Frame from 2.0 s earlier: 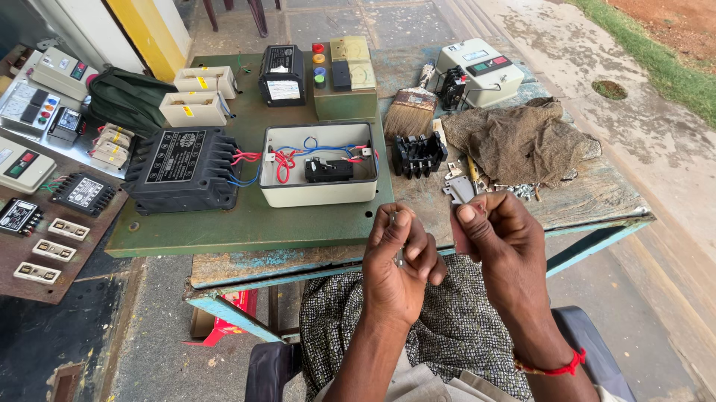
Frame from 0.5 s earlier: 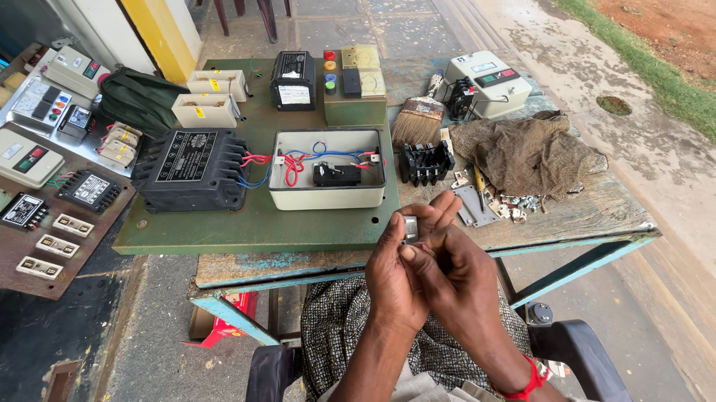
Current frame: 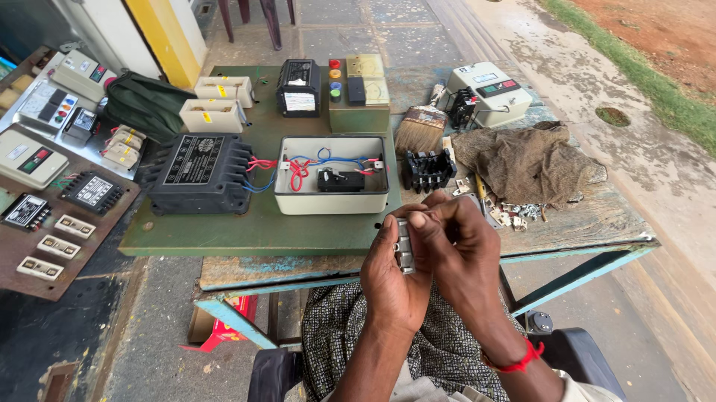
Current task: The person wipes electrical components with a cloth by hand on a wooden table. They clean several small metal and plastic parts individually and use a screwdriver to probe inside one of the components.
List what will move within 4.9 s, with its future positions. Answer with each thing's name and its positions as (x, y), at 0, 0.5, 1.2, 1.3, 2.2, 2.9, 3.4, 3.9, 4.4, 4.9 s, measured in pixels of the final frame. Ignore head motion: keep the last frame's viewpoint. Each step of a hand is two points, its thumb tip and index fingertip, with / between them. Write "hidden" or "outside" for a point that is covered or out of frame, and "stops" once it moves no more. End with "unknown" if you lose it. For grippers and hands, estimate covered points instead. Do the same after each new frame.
small metal laminated core: (404, 246) (400, 246) (399, 239) (407, 247) (410, 247) (417, 253) (410, 247) stops
reddish sandpaper piece: hidden hidden (415, 268) hidden hidden hidden (435, 252) (433, 252) (426, 244) (423, 256)
left hand: (385, 217)/(417, 208) (378, 216)/(411, 205) (377, 214)/(415, 200) (388, 217)/(425, 207) (392, 222)/(429, 206) (403, 227)/(435, 211) (390, 221)/(424, 204) (393, 225)/(425, 211) (393, 223)/(424, 209) (394, 220)/(414, 221)
right hand: (417, 220)/(426, 224) (416, 217)/(427, 224) (407, 246)/(420, 253) (414, 230)/(429, 233) (427, 246)/(436, 255) (426, 225)/(428, 240) (447, 232)/(441, 237) (439, 234)/(444, 238) (434, 227)/(437, 232) (430, 242)/(437, 248)

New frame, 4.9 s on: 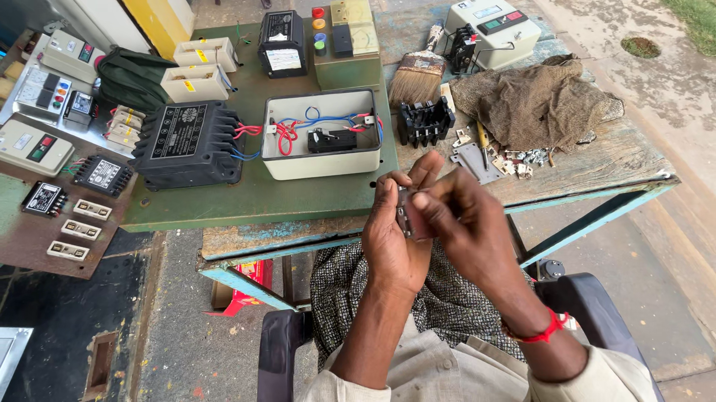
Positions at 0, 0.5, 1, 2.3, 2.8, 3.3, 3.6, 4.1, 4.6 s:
small metal laminated core: (403, 212) (405, 206) (399, 226) (451, 179) (451, 178) hidden hidden hidden hidden
reddish sandpaper piece: (417, 218) (418, 245) (478, 224) hidden hidden (508, 161) (548, 151) (537, 157) hidden
grey notched plate: (478, 163) (478, 163) (478, 163) (478, 163) (478, 163) (478, 163) (486, 168) (495, 164) (477, 145)
left hand: (384, 182)/(404, 182) (383, 177)/(404, 182) (398, 192)/(402, 194) (445, 192)/(443, 165) (446, 188)/(440, 163) (437, 191)/(437, 160) (467, 188)/(453, 157) (488, 192)/(467, 139) (473, 171)/(449, 109)
right hand: (424, 203)/(431, 209) (415, 226)/(422, 227) (473, 206)/(476, 214) (468, 181)/(481, 184) (467, 177)/(478, 183) (507, 164)/(498, 161) (548, 149)/(539, 149) (534, 157)/(527, 156) (507, 163)/(501, 157)

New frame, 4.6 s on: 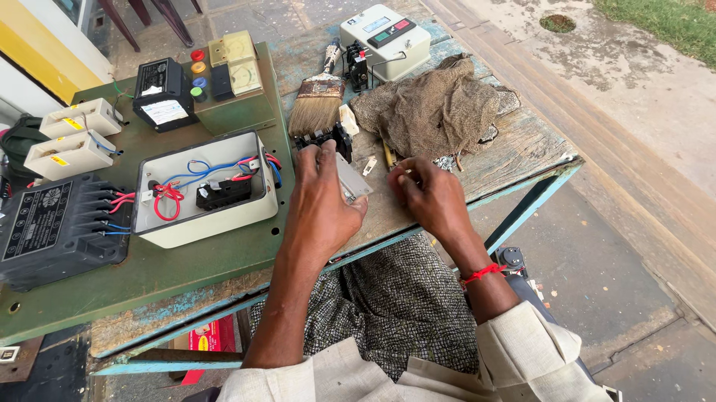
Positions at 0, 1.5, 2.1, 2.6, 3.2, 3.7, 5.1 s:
grey notched plate: (350, 180) (351, 168) (341, 182) (333, 193) (332, 197) (331, 200) (320, 206)
brown cloth rag: (433, 112) (354, 121) (349, 125) (349, 145) (351, 154) (351, 157) (356, 167)
left hand: (364, 200)/(324, 143) (309, 158)/(331, 136) (291, 156)/(324, 147) (298, 166)/(327, 146) (297, 163)/(330, 144) (290, 171)/(321, 152) (284, 177)/(309, 165)
right hand: (404, 181)/(400, 175) (411, 122)/(402, 106) (341, 183)/(333, 167) (347, 171)/(331, 151) (344, 194)/(329, 174) (353, 188)/(336, 171) (333, 170)/(335, 153)

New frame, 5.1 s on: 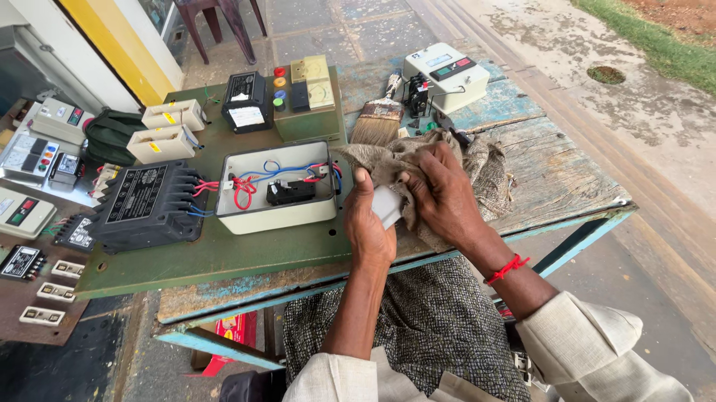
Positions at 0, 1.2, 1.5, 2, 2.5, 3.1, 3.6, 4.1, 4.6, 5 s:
grey notched plate: (386, 205) (374, 203) (376, 189) (370, 194) (366, 192) (366, 192) (363, 194) (368, 200) (370, 203) (374, 206)
brown cloth rag: (416, 176) (424, 184) (428, 184) (425, 192) (425, 187) (425, 195) (425, 196) (434, 204) stops
left hand: (359, 175)/(379, 168) (341, 177)/(375, 159) (337, 173)/(373, 151) (330, 175)/(386, 160) (338, 171)/(385, 163) (337, 168)/(381, 164) (341, 171)/(376, 170) (323, 174)/(367, 166) (334, 170)/(381, 165) (339, 171)/(387, 167)
right hand: (406, 174)/(410, 159) (405, 199)/(393, 182) (422, 185)/(412, 172) (404, 215)/(383, 203) (404, 230)/(382, 218) (402, 234)/(381, 222) (400, 234)/(384, 221) (419, 187)/(411, 179) (402, 210)/(395, 196) (400, 215)/(394, 201)

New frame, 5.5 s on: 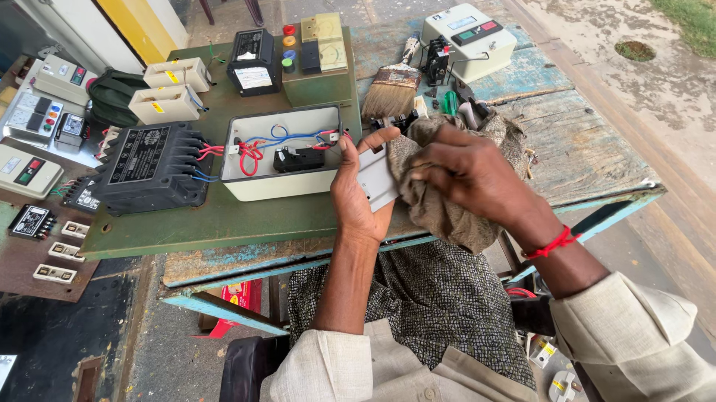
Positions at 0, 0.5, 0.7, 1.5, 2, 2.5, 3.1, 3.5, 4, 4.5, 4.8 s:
grey notched plate: (377, 178) (381, 178) (376, 166) (384, 199) hidden hidden hidden hidden (388, 192) stops
brown cloth rag: (447, 185) (452, 190) (441, 184) (442, 172) (436, 171) (437, 173) (440, 173) (439, 174) (459, 174) (453, 188) (453, 193)
left hand: (335, 137)/(393, 131) (341, 143)/(397, 136) (346, 134)/(403, 134) (337, 145)/(400, 126) (333, 155)/(385, 126) (335, 157)/(392, 128) (340, 159)/(394, 130) (336, 159)/(383, 128) (334, 162)/(386, 132) (346, 157)/(380, 125) (348, 160)/(375, 130)
right hand: (421, 176)/(421, 164) (416, 184)/(414, 169) (394, 201)/(390, 187) (396, 189)/(383, 170) (392, 197)/(379, 178) (385, 194)/(377, 177) (396, 189)/(387, 174) (386, 195)/(382, 180) (462, 111)/(454, 111) (391, 177)/(390, 158) (408, 180)/(396, 162)

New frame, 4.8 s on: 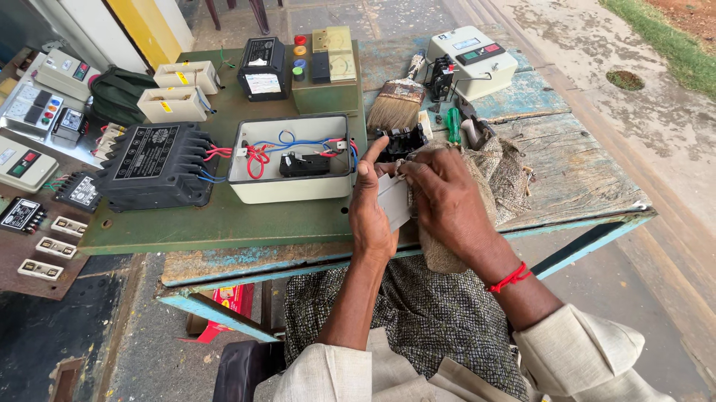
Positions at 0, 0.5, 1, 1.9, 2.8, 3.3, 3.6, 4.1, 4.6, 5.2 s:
grey notched plate: (393, 200) (389, 186) (390, 203) (385, 190) (383, 193) (396, 210) (382, 183) (386, 185) (381, 186) (403, 165)
brown cloth rag: (459, 201) (456, 198) (446, 210) (452, 202) (452, 208) (447, 213) (439, 212) (436, 213) (445, 219) (440, 221)
left hand: (358, 165)/(384, 138) (353, 167)/(383, 140) (348, 172)/(394, 142) (343, 170)/(390, 144) (339, 165)/(371, 140) (359, 172)/(405, 147) (334, 163)/(395, 145) (325, 167)/(398, 152) (353, 161)/(371, 137) (395, 165)/(389, 150)
right hand: (415, 187)/(404, 169) (407, 205)/(391, 188) (403, 186)/(407, 168) (395, 206)/(397, 185) (416, 207)/(423, 179) (410, 181)/(419, 149) (390, 217)/(396, 183) (391, 222)/(394, 202) (434, 185)/(445, 172) (413, 180)/(427, 160)

